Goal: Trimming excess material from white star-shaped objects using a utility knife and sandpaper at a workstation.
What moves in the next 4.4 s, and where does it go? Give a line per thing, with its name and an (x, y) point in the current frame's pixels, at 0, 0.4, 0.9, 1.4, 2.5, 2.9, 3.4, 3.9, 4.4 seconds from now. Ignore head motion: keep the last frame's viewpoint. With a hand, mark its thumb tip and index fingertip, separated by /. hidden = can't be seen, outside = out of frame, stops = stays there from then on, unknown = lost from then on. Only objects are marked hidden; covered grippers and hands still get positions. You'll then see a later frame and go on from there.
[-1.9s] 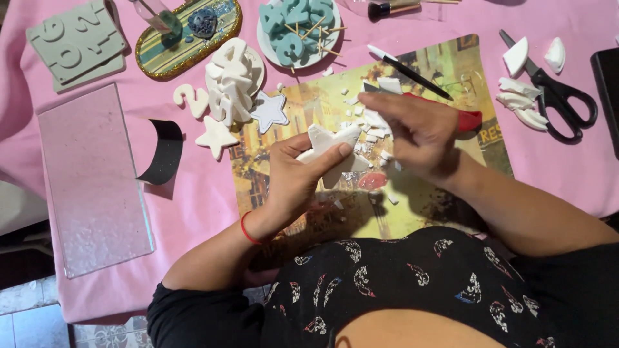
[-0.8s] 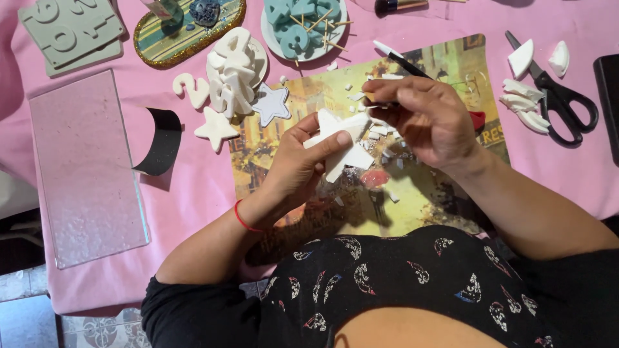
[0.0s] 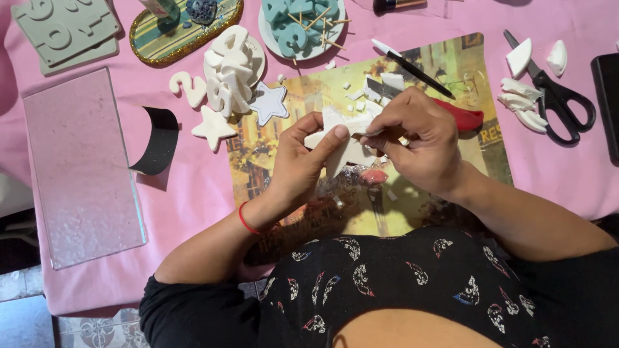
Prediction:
small piece of sandpaper: (368, 136) (369, 135) (376, 134) (384, 119) (390, 96) (379, 141) (397, 116) (384, 126) (390, 122)
left hand: (340, 133)/(340, 130) (340, 127)/(338, 129) (336, 125)/(335, 126) (334, 126)/(330, 124) (334, 132)/(334, 125) (345, 140)/(355, 137) (336, 136)/(348, 133) (340, 136)/(352, 135) (338, 137)/(347, 132)
right hand: (366, 136)/(372, 134) (365, 129)/(367, 131) (370, 128)/(372, 127) (379, 108)/(383, 109) (382, 93)/(392, 93) (375, 132)/(381, 144) (384, 115)/(396, 112) (371, 127)/(383, 121) (376, 129)/(394, 119)

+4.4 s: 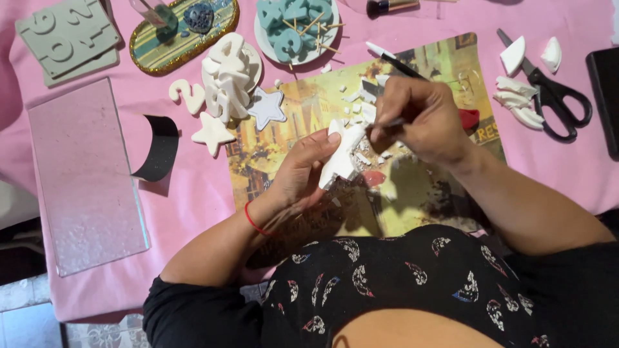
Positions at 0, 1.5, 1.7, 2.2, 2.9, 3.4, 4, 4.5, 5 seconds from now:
white foam star: (341, 151) (337, 140) (335, 137) stops
small piece of sandpaper: (386, 125) (370, 126) (381, 104) (389, 97) (366, 97) (354, 118) (360, 115) (364, 112) (354, 128)
left hand: (335, 140)/(345, 135) (347, 154)/(345, 150) (340, 147)/(340, 146) (338, 144)/(326, 127) (349, 143)/(340, 133) (350, 149)/(342, 136) (348, 149)/(341, 140) (348, 149)/(340, 138) (346, 156)/(342, 145)
right hand: (372, 131)/(389, 122) (371, 109)/(377, 112) (379, 95)/(387, 98) (375, 95)/(398, 64) (375, 106)/(354, 98) (352, 130)/(345, 118) (360, 124)/(352, 121) (389, 145)/(361, 123) (353, 147)/(357, 147)

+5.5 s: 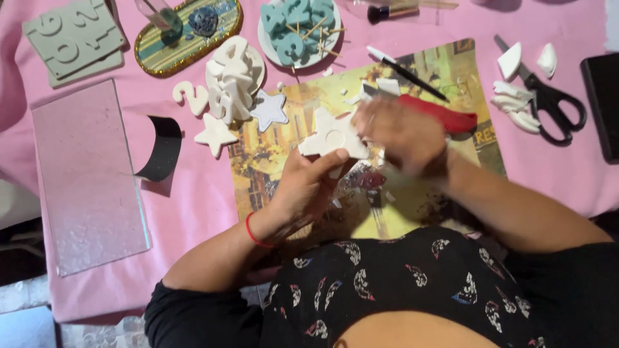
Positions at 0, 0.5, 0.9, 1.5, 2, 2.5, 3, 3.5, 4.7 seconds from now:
small piece of sandpaper: (363, 120) (357, 141) (354, 147) (391, 87) (351, 129) (359, 117) (356, 123) (375, 101) (356, 123)
left hand: (342, 161)/(341, 145) (346, 165)/(344, 147) (345, 164)/(342, 148) (349, 156)/(340, 138) (350, 151)/(343, 123) (352, 153)/(339, 135) (350, 149)/(335, 138) stops
right hand: (367, 140)/(357, 128) (361, 161)/(351, 157) (387, 176)/(359, 150) (405, 91)/(395, 84) (380, 148)/(354, 137) (383, 160)/(356, 126) (362, 142)/(353, 127) (380, 134)/(371, 106) (360, 144)/(350, 130)

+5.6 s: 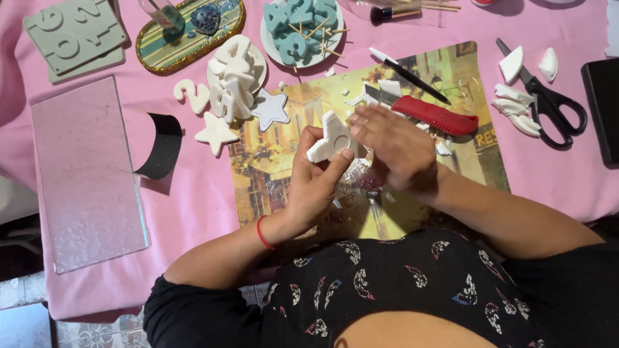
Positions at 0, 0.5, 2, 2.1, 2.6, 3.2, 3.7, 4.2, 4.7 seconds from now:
white foam star: (338, 140) (338, 144) (338, 142) (337, 140) (334, 133) (328, 154) (330, 153) (324, 151) (328, 155)
small piece of sandpaper: (358, 125) (360, 122) (378, 95) (369, 127) (380, 110) (358, 125) (369, 104) (351, 123) (359, 119)
left hand: (349, 150)/(335, 138) (353, 154)/(338, 143) (352, 153)/(337, 138) (350, 150)/(339, 134) (336, 142)/(327, 134) (358, 152)/(339, 140) (353, 150)/(350, 139) (349, 148)/(346, 142) (353, 152)/(348, 149)
right hand: (360, 146)/(351, 132) (380, 172)/(356, 130) (397, 119)/(376, 106) (400, 170)/(373, 148) (401, 131)/(381, 122) (367, 129)/(360, 123) (385, 135)/(369, 111) (378, 151)/(354, 134) (380, 141)/(361, 123)

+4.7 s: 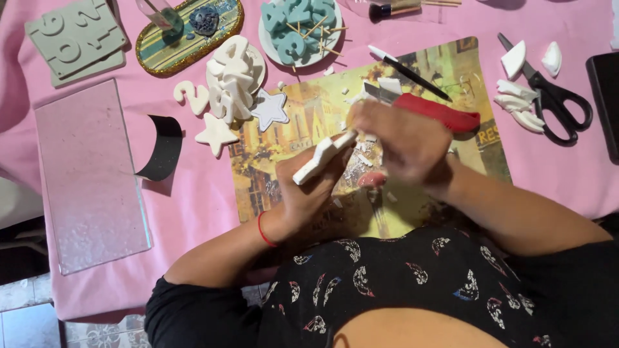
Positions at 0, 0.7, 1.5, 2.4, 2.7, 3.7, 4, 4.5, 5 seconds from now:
white foam star: (325, 155) (316, 142) (323, 144) (340, 156) (334, 156) (319, 143) (321, 145) (329, 150) (334, 150)
small piece of sandpaper: (356, 118) (355, 124) (364, 116) (362, 133) (361, 132) (354, 132) (352, 133) (364, 130) (374, 94)
left hand: (351, 151)/(345, 148) (353, 143)/(347, 137) (331, 131)/(347, 140) (344, 140)/(347, 144) (337, 141)/(339, 138) (347, 142)/(340, 139) (331, 142)/(330, 145) (332, 140)/(333, 144) (334, 141)/(340, 144)
right hand: (378, 140)/(358, 122) (374, 131)/(355, 121) (382, 136)/(358, 128) (367, 133)/(355, 122) (370, 133)/(352, 124) (375, 151)/(353, 146) (372, 152)/(348, 146) (363, 134)/(356, 132) (391, 119)/(369, 105)

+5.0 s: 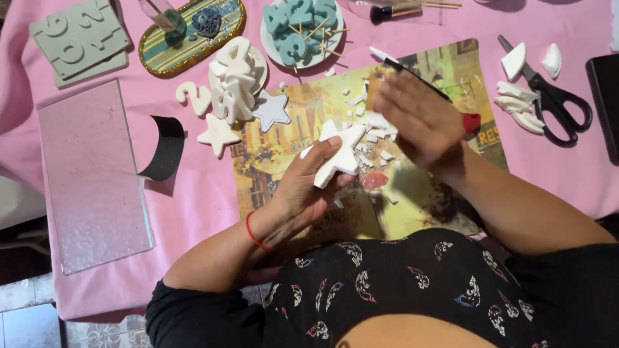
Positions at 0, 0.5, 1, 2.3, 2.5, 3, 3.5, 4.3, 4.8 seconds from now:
white foam star: (337, 151) (333, 151) (325, 141) (341, 150) (341, 150) (340, 151) (338, 154) (332, 146) (322, 136)
small piece of sandpaper: (377, 95) (371, 105) (364, 119) (381, 96) (367, 109) (358, 129) (354, 140) (397, 92) (361, 139)
left hand: (336, 142)/(342, 145) (336, 143)/(338, 141) (340, 144)/(332, 135) (347, 153)/(340, 146) (346, 148)/(339, 143) (350, 151)/(341, 143) (351, 153)/(340, 145) (342, 153)/(335, 133) (338, 140)/(326, 130)
right hand: (394, 120)/(371, 105) (396, 136)/(369, 116) (387, 139)/(362, 126) (401, 120)/(376, 109) (395, 138)/(369, 128) (376, 150)/(357, 144) (374, 167)/(355, 161) (397, 117)/(393, 99) (361, 166)/(354, 148)

